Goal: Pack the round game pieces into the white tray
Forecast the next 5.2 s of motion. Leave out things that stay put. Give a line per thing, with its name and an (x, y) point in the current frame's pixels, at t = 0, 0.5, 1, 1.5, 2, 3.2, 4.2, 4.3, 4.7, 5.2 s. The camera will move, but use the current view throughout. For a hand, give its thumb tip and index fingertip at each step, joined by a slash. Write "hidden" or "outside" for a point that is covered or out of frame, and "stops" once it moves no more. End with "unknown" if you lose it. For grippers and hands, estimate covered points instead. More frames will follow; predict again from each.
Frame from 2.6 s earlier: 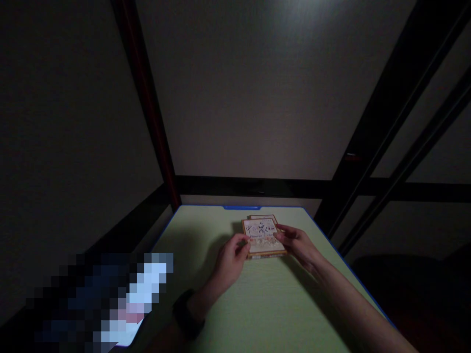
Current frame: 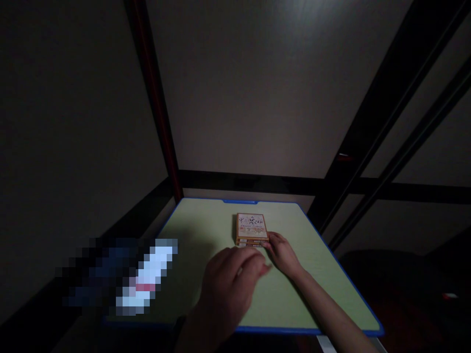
orange-edged printed box lid: (252, 227) (252, 227) (252, 227) (252, 227) (252, 227) (248, 217) (231, 212) (232, 210) (234, 204) (269, 218)
white square tray: hidden hidden hidden hidden hidden hidden (232, 229) (233, 228) (232, 226) (227, 220)
right hand: (263, 241)/(259, 236) (262, 240)/(259, 236) (271, 234)/(271, 227) (269, 235)/(268, 227) (272, 229)/(269, 227) (253, 211)/(254, 218) (228, 234)/(223, 197) (228, 232)/(224, 195) (232, 226)/(226, 191) unknown

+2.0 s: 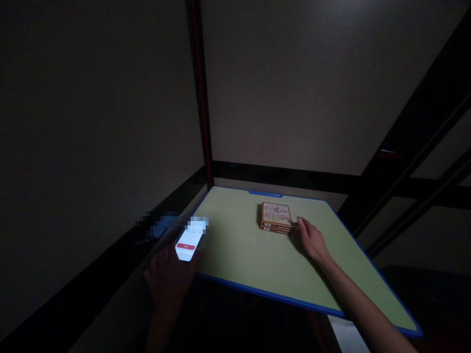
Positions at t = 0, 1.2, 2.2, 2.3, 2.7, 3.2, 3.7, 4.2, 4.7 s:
orange-edged printed box lid: (276, 216) (274, 205) (259, 195) (260, 194) (263, 188) (294, 206) (320, 222) stops
white square tray: hidden hidden (258, 214) (259, 214) (258, 211) (254, 205) (252, 205) (233, 203) (232, 202)
left hand: (194, 249)/(174, 244) (252, 199)/(259, 199) (244, 198)/(260, 196) (244, 198)/(261, 196) (245, 198)/(260, 195) (239, 195)/(257, 193) (238, 195)/(257, 194) unknown
right hand: (297, 220)/(294, 219) (278, 202)/(279, 208) (256, 215)/(252, 184) (256, 213)/(253, 183) (259, 208)/(255, 179) unknown

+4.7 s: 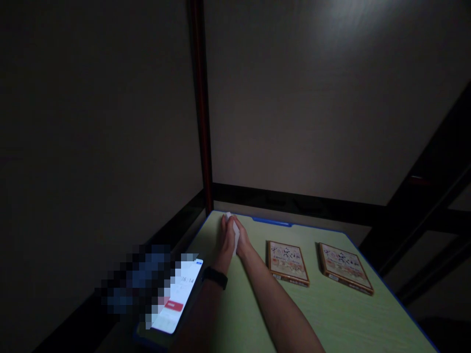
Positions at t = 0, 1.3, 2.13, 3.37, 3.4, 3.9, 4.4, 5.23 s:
orange-edged printed box lid: (344, 267) (344, 267) (344, 267) (344, 267) (344, 267) (344, 267) (344, 267) (337, 250)
orange-edged printed box lid: (287, 263) (287, 263) (287, 263) (287, 263) (287, 263) (289, 262) (290, 271) (299, 282)
white square tray: (233, 233) (243, 232) (225, 221) (251, 219) (254, 218) (305, 230) (291, 233) (291, 237)
bunch of round wooden game pieces: hidden (241, 267) (235, 245) stops
left hand: (232, 218)/(227, 211) (251, 238)/(244, 218) (232, 220)/(228, 211) (246, 223)/(253, 220) (249, 225)/(255, 222) (291, 282)/(291, 258) (288, 294)/(294, 271) (300, 320)/(295, 265)
right hand: (233, 215)/(226, 220) (239, 230)/(238, 234) (231, 254)/(232, 243) unknown

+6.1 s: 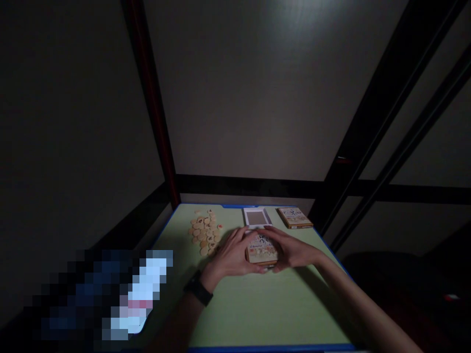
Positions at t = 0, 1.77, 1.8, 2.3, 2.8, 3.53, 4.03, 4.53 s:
orange-edged printed box lid: (261, 248) (303, 253) stops
white square tray: hidden (251, 255) (251, 255) (247, 257) (216, 247) (210, 257) (224, 229) (230, 231)
bunch of round wooden game pieces: hidden (250, 254) (250, 254) (245, 255) (216, 245) hidden hidden hidden
left hand: (264, 274)/(259, 231) (228, 230)/(228, 223) (228, 229)/(228, 223) (221, 227)/(222, 224) (203, 238)/(203, 230) (195, 235)/(197, 231) (228, 222)/(223, 210) (238, 236)/(224, 212)
right hand: (274, 274)/(257, 231) (253, 288)/(246, 242) (252, 288)/(246, 242) (247, 281)/(242, 241) (213, 272)/(216, 232) (206, 232)/(197, 229) unknown

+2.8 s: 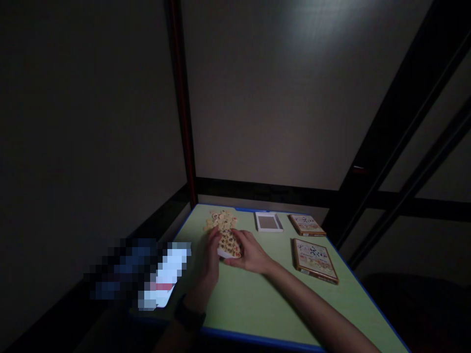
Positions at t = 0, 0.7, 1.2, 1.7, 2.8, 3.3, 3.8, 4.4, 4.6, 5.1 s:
white square tray: (230, 245) (223, 254) (237, 229) (242, 231) (226, 234) (211, 228) (218, 230) (272, 216) (273, 221) (273, 222)
bunch of round wooden game pieces: (230, 242) hidden hidden hidden (243, 233) (239, 230) (242, 228) (239, 231) stops
left hand: (218, 235)/(218, 228) (211, 232)/(213, 228) (241, 223)/(237, 211) (250, 237)/(238, 214) (225, 223)/(219, 211) (195, 218)/(203, 209) unknown
right hand: (226, 266)/(230, 231) (221, 230)/(213, 227) unknown

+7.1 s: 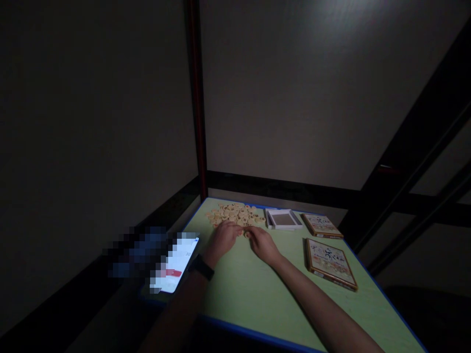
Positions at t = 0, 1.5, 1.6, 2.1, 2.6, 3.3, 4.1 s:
left hand: (238, 230)/(243, 232) (234, 235)/(233, 233) stops
right hand: (249, 234)/(243, 232) (243, 231)/(237, 227) (244, 231)/(237, 226) (246, 228)/(241, 232) (234, 232)/(234, 234) (241, 230)/(235, 234) (255, 240)/(249, 237)

